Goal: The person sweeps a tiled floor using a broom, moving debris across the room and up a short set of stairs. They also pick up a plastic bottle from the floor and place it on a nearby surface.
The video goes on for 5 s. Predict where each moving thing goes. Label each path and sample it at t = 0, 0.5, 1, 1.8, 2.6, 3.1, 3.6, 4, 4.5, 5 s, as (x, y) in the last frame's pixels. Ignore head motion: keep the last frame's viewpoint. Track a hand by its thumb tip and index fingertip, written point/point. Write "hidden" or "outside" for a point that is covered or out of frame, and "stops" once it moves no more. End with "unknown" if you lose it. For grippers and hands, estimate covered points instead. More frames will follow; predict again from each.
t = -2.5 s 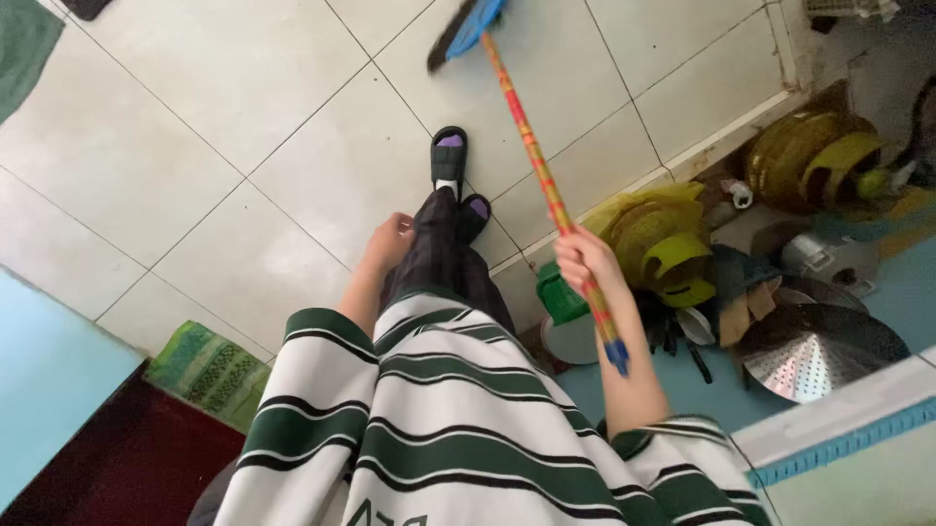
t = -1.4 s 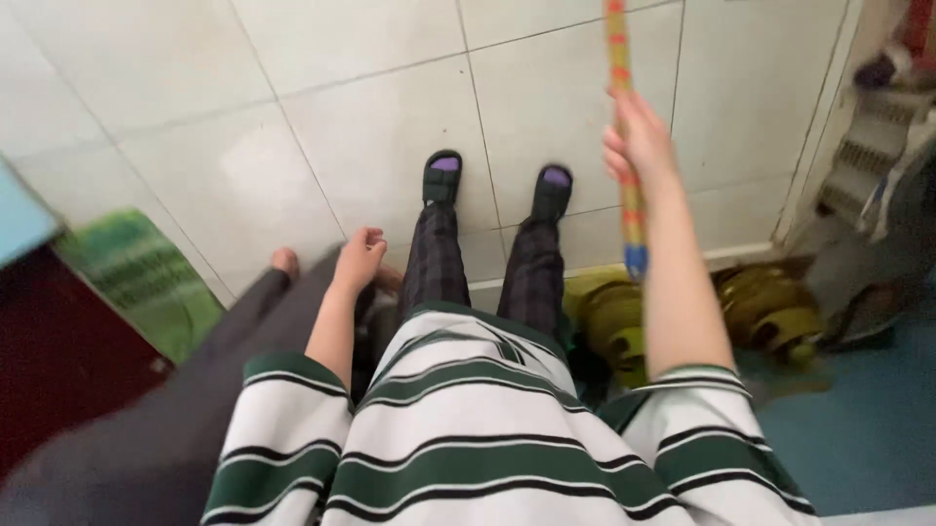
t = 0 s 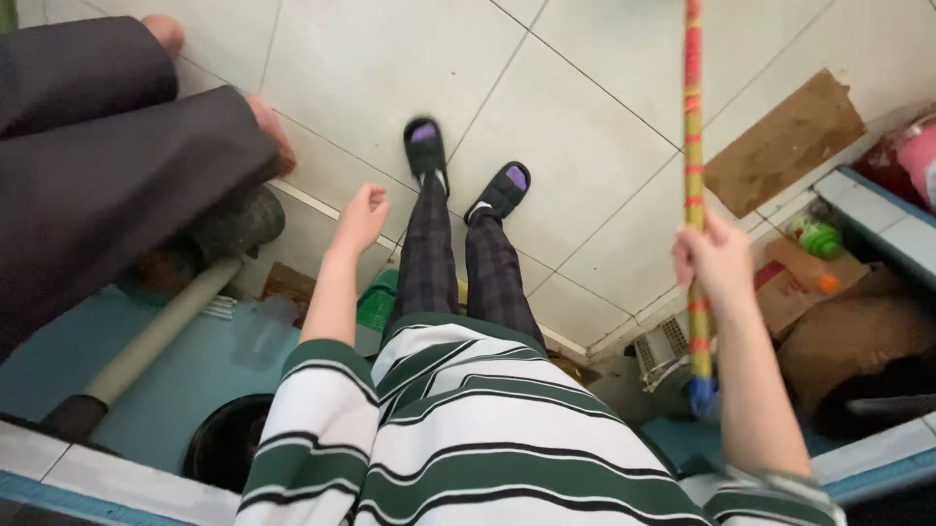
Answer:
broom with red-yellow handle and blue head: (693, 88) (320, 110) outside outside outside outside outside outside outside outside
left hand: (385, 207)/(383, 193) (297, 120)/(297, 107) (256, 76)/(258, 65) (246, 17)/(257, 22) outside outside outside outside outside outside
right hand: (676, 222)/(674, 234) (378, 172)/(379, 174) (594, 78)/(599, 81) outside outside outside outside outside (626, 54)/(632, 49) (412, 36)/(407, 33)

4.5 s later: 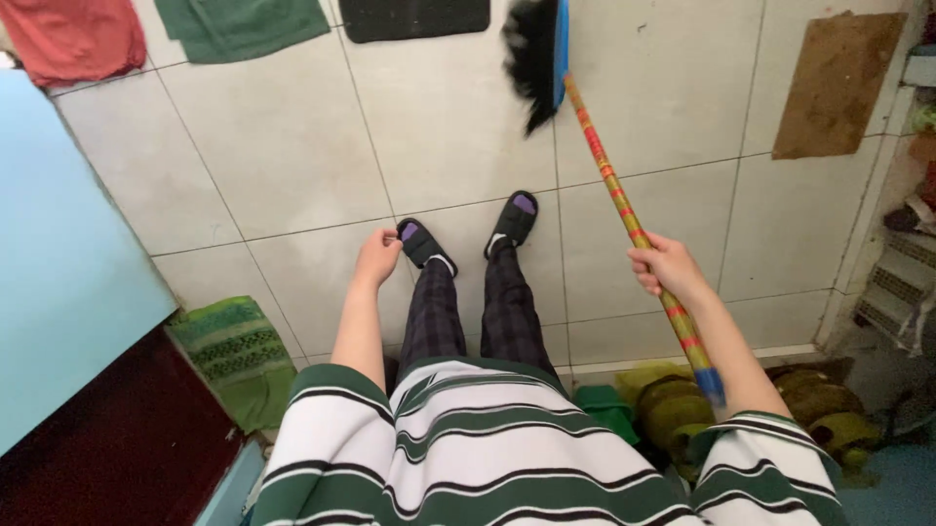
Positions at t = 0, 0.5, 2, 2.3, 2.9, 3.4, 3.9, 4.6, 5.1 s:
broom with red-yellow handle and blue head: (604, 165) (452, 260) (713, 162) (637, 280) outside (754, 242) outside (924, 28) outside
left hand: (401, 241)/(398, 232) (448, 179)/(446, 167) (435, 73)/(433, 66) (459, 59)/(459, 51) (438, 44)/(437, 45) (505, 3)/outside outside outside outside
right hand: (629, 252)/(629, 233) (513, 320)/(506, 311) (666, 288)/(663, 321) (619, 300)/(608, 315) outside (677, 316)/(675, 318) (724, 32)/(721, 38) (847, 98)/(832, 106) outside

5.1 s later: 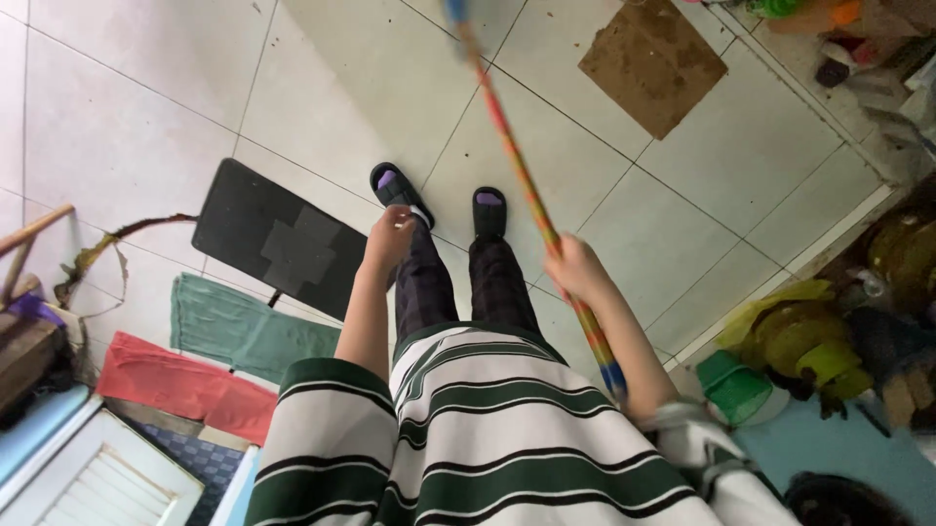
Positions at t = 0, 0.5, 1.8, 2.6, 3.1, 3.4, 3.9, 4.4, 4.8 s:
broom with red-yellow handle and blue head: (505, 134) (396, 152) outside outside outside outside outside outside outside
left hand: (413, 222)/(408, 210) (327, 214)/(325, 204) (312, 67)/(314, 62) (315, 117)/(316, 114) (283, 113)/(286, 111) (311, 143)/(314, 141) (285, 120)/(288, 115) (301, 158)/(309, 155) (293, 121)/(295, 115)
right hand: (548, 262)/(551, 265) (383, 247)/(387, 257) outside outside outside outside outside outside outside

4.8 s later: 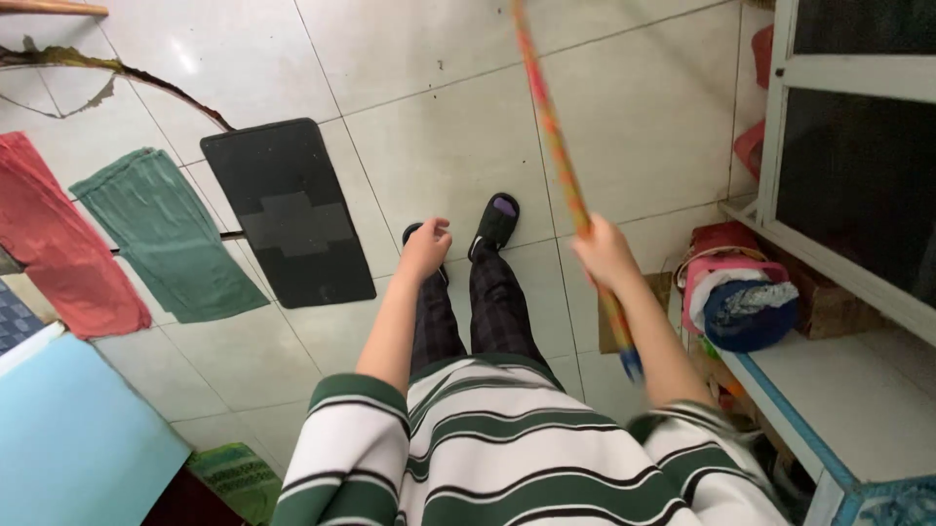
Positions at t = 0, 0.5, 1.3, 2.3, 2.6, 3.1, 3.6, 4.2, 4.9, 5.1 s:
broom with red-yellow handle and blue head: (543, 102) (675, 221) (606, 182) (493, 129) (570, 300) (338, 172) (371, 145) (417, 312) (129, 107) (157, 244)
left hand: (449, 238)/(448, 225) (438, 254)/(437, 245) (428, 253)/(427, 241) (382, 274)/(385, 263) (334, 295)/(338, 283) (342, 303)/(346, 292) (344, 276)/(346, 268) (368, 256)/(368, 249) (316, 265)/(319, 260) (289, 255)/(295, 250)
right hand: (579, 246)/(578, 240) (634, 237)/(635, 250) (587, 313)/(597, 306) (518, 261)/(519, 272) (545, 361)/(547, 377) (349, 221)/(360, 225) (447, 278)/(454, 269) (467, 324)/(466, 322) (240, 142)/(251, 142) (214, 233)/(225, 232)

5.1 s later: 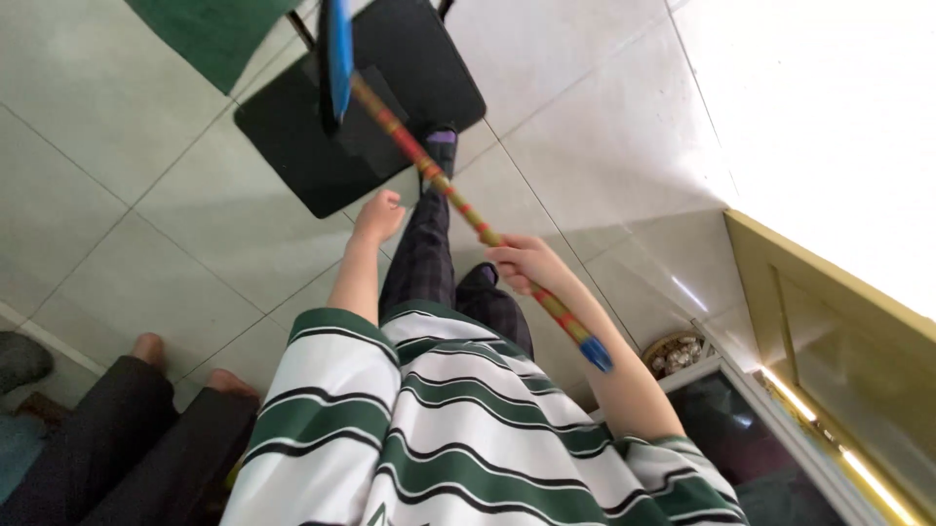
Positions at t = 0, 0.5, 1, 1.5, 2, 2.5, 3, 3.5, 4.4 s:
broom with red-yellow handle and blue head: (424, 164) (586, 35) outside (620, 16) outside outside outside outside outside
left hand: (401, 208)/(397, 198) (368, 97)/(367, 90) (384, 92)/(382, 89) (464, 109)/(457, 106) (547, 61)/(537, 56) (519, 60)/(510, 62) (536, 53)/(524, 52) (562, 45)/(548, 42) (560, 46)/(550, 42)
right hand: (489, 252)/(484, 248) (606, 139)/(604, 136) outside (656, 109)/(651, 114) outside outside (765, 8)/(748, 7) outside (846, 51)/(840, 82)

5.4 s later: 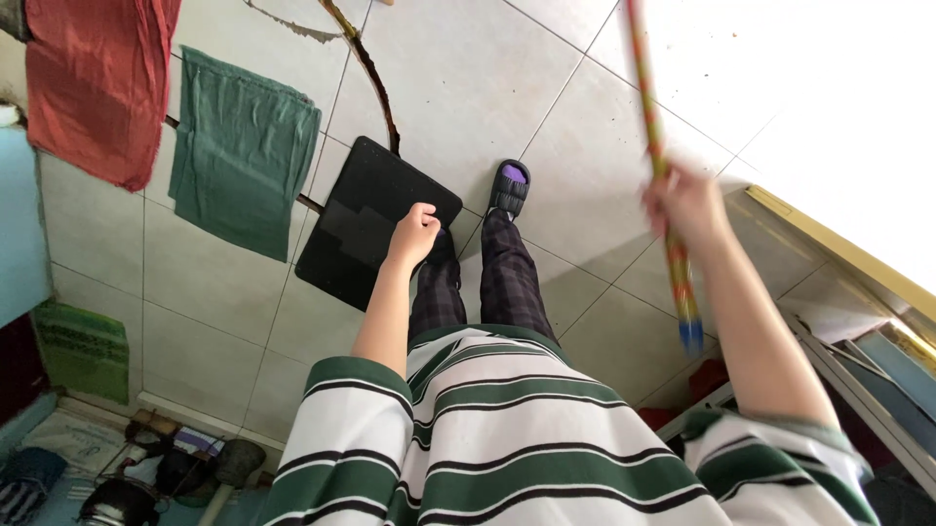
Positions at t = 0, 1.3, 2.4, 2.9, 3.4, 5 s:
broom with red-yellow handle and blue head: (642, 66) (638, 221) (611, 411) (591, 393) (821, 338) outside
olive-yellow door: (848, 260) (848, 260) (800, 262) hidden hidden hidden
left hand: (436, 224)/(432, 211) (430, 204)/(428, 188) (893, 408)/(913, 404) unknown
right hand: (654, 187)/(649, 182) (591, 350)/(598, 347) (543, 441)/(540, 441) (584, 374)/(579, 371) (750, 361)/(747, 371) outside/(928, 414)

